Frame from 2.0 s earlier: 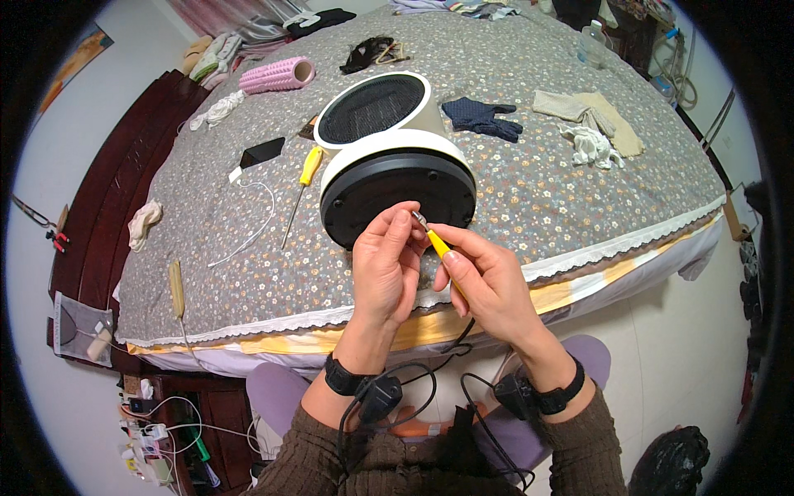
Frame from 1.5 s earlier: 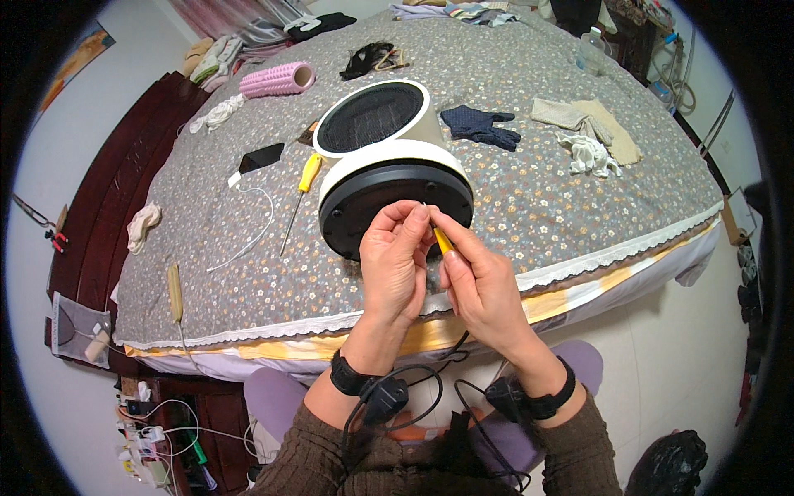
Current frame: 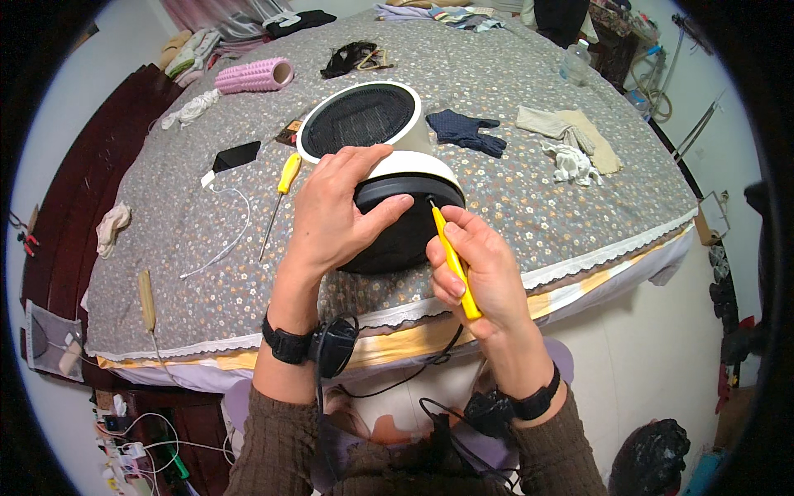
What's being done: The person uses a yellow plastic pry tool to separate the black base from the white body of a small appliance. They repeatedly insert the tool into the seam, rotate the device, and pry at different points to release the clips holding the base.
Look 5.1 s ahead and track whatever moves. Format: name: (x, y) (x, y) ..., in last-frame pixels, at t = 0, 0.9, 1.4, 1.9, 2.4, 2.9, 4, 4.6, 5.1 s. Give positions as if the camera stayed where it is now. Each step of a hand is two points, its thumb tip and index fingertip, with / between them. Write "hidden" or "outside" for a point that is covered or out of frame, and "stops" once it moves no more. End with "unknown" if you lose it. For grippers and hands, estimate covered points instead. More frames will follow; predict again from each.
white fan heater with black base: (380, 171) (377, 165) (373, 173) (374, 174) (375, 171) (376, 170) (377, 173) (381, 178) (381, 215)
slim yellow tool with metal tip: (454, 260) (454, 240) (459, 232) (473, 233) (499, 235) (492, 235) (478, 278) (404, 346) (361, 382)
left hand: (400, 200)/(385, 149) (427, 204)/(430, 200) (410, 197)/(397, 143) (411, 201)/(396, 149) (419, 204)/(404, 152) (420, 202)/(405, 149) (417, 198)/(403, 148) (407, 198)/(392, 146) (389, 166)/(381, 141)
right hand: (451, 221)/(438, 212) (452, 261)/(465, 220) (450, 250)/(453, 217) (478, 239)/(458, 218) (479, 245)/(500, 223) (489, 234)/(470, 216) (455, 275)/(475, 256) (476, 305)/(484, 288) (463, 340)/(471, 347)

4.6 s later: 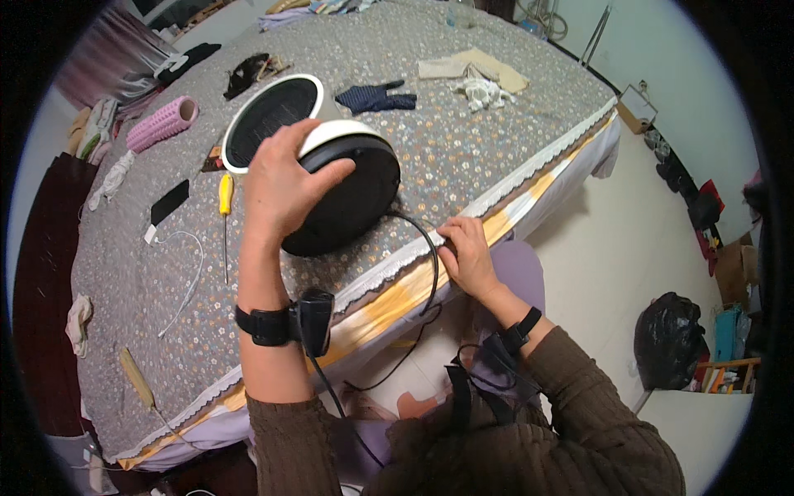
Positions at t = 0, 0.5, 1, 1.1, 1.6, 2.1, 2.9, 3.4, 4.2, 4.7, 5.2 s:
white fan heater with black base: (313, 161) (323, 194) (311, 162) stops
slim yellow tool with metal tip: (392, 317) (366, 369) (366, 369) hidden hidden hidden (416, 249) (418, 186) (406, 186) (405, 181) (412, 182)
left hand: (344, 165)/(314, 126) (319, 139)/(304, 123) (311, 229)/(263, 207) (402, 351)/(393, 335) (390, 366)/(380, 351) (429, 352)/(428, 340) (446, 259)/(438, 217) (348, 155)/(306, 122) (346, 159)/(309, 129) stops
right hand: (442, 247)/(442, 229) (443, 285)/(453, 288) (418, 349)/(424, 348) (413, 350)/(418, 349) (427, 365)/(432, 357) (421, 356)/(432, 352) (443, 262)/(433, 246) (439, 201)/(432, 195) (428, 201)/(420, 193) (421, 202)/(421, 189) (402, 197)/(398, 174)

